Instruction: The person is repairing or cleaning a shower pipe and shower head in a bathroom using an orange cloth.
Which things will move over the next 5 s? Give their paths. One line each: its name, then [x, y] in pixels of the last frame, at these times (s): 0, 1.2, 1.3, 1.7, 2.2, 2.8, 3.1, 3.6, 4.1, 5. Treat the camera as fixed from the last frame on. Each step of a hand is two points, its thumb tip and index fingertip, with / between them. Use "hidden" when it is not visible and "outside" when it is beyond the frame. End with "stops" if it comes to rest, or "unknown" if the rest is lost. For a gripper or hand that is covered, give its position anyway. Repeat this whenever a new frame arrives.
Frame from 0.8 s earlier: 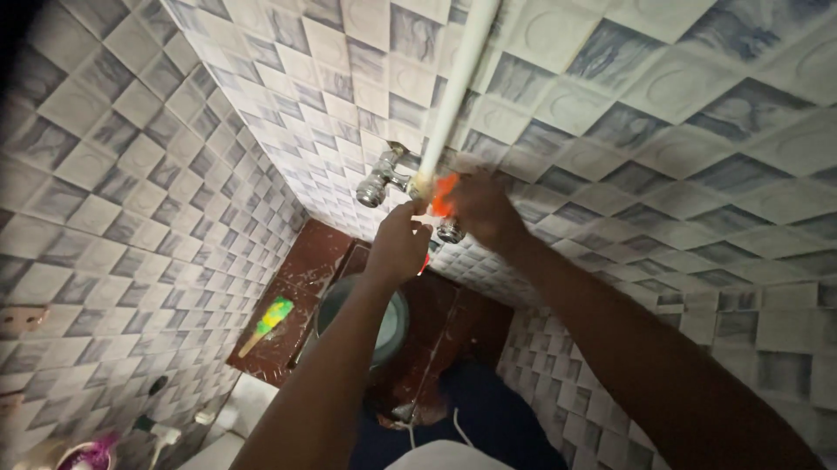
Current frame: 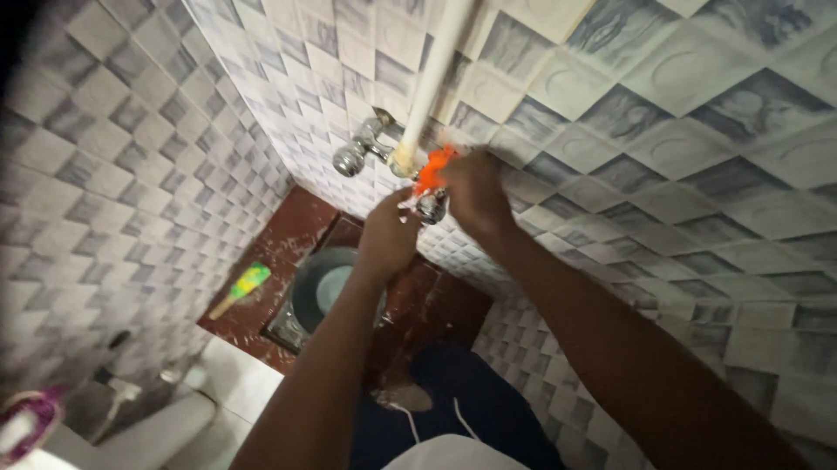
orange cloth: [435, 168] [434, 168] [428, 174] [447, 168] [449, 192] [451, 154] [420, 158] [444, 162] [439, 165] [452, 201]
left hand: [417, 212]/[409, 187] [414, 213]/[402, 184] [418, 214]/[408, 187] [419, 219]/[413, 199] [420, 214]/[415, 205] [414, 221]/[417, 202] [403, 226]/[406, 200] [404, 229]/[403, 205] [413, 224]/[409, 196] [424, 217]/[421, 205]
right hand: [436, 178]/[420, 184] [447, 178]/[422, 175] [441, 184]/[419, 182] [454, 188]/[438, 175] [451, 191]/[456, 189] [449, 173]/[449, 167] [425, 168]/[424, 172] [440, 181]/[438, 182] [438, 185]/[434, 186] [457, 171]/[448, 167]

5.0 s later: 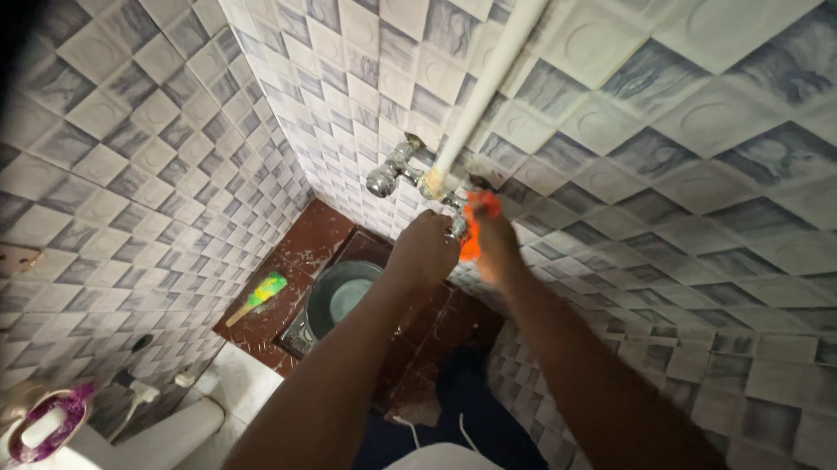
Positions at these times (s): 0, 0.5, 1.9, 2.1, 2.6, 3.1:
orange cloth: [476, 222] [486, 211] [406, 171] [399, 174] [379, 159] [420, 196]
left hand: [454, 238]/[450, 225] [456, 239]/[451, 227] [395, 210]/[390, 187] [397, 214]/[387, 186] stops
right hand: [482, 194]/[473, 190] [487, 199]/[477, 201] [388, 150]/[394, 139] [387, 158]/[390, 149] [386, 165]/[392, 157] [400, 164]/[408, 153]

